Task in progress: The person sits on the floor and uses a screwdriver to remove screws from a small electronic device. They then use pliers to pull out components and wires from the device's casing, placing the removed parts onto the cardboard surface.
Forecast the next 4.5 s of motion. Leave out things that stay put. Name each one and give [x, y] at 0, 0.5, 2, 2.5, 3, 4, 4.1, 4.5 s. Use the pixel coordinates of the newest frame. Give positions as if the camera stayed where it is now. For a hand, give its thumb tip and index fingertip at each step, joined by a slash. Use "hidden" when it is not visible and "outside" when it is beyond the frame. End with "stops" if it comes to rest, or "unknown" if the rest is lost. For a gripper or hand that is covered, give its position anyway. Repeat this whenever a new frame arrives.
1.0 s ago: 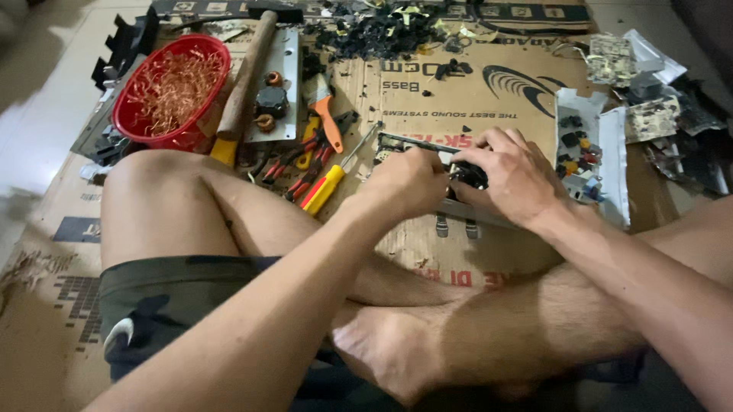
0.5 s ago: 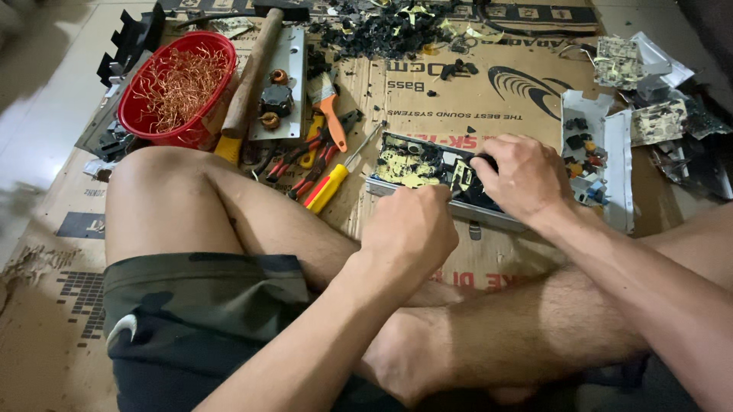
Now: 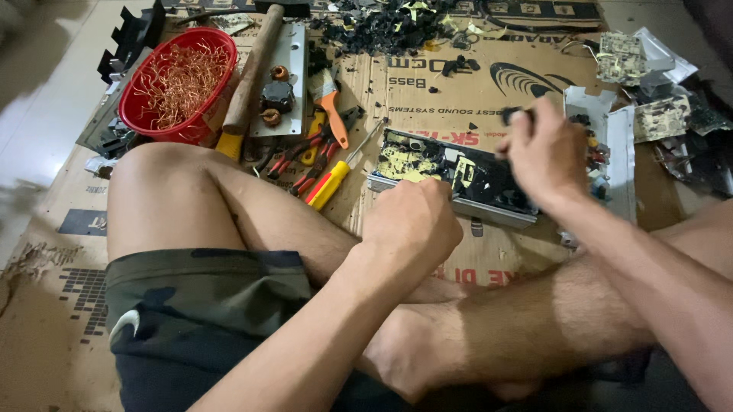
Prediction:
metal device casing with yellow and black circuit board: [454, 177] [454, 177] [462, 162] [460, 160] [455, 159] stops
black plastic fragment: [513, 116] [454, 87] hidden hidden hidden hidden hidden hidden
left hand: [434, 213]/[443, 212] [431, 217]/[437, 217] [472, 210]/[468, 208] [439, 184]/[428, 187] [433, 199]/[424, 200] [436, 198]/[438, 210] [447, 210]/[446, 217] [462, 196]/[458, 202]
right hand: [514, 125]/[509, 131] [507, 114]/[537, 105] [472, 193]/[512, 158] [472, 197]/[521, 158] [455, 205]/[506, 157] [443, 209]/[506, 158] [460, 205]/[504, 163] [489, 184]/[510, 165]

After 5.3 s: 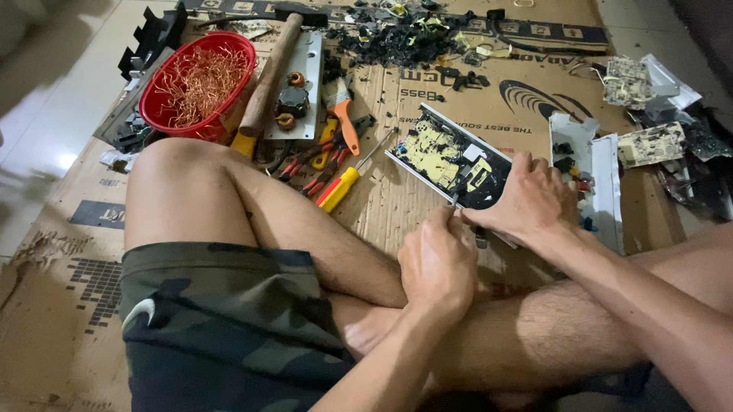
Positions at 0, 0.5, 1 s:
thin metal-shaft screwdriver: [452, 207] [448, 197] [418, 187]
left hand: [452, 219]/[460, 221] [444, 207]/[448, 204] [420, 190]/[420, 193]
right hand: [461, 211]/[514, 168] [463, 211]/[514, 167] [462, 181]/[516, 157]

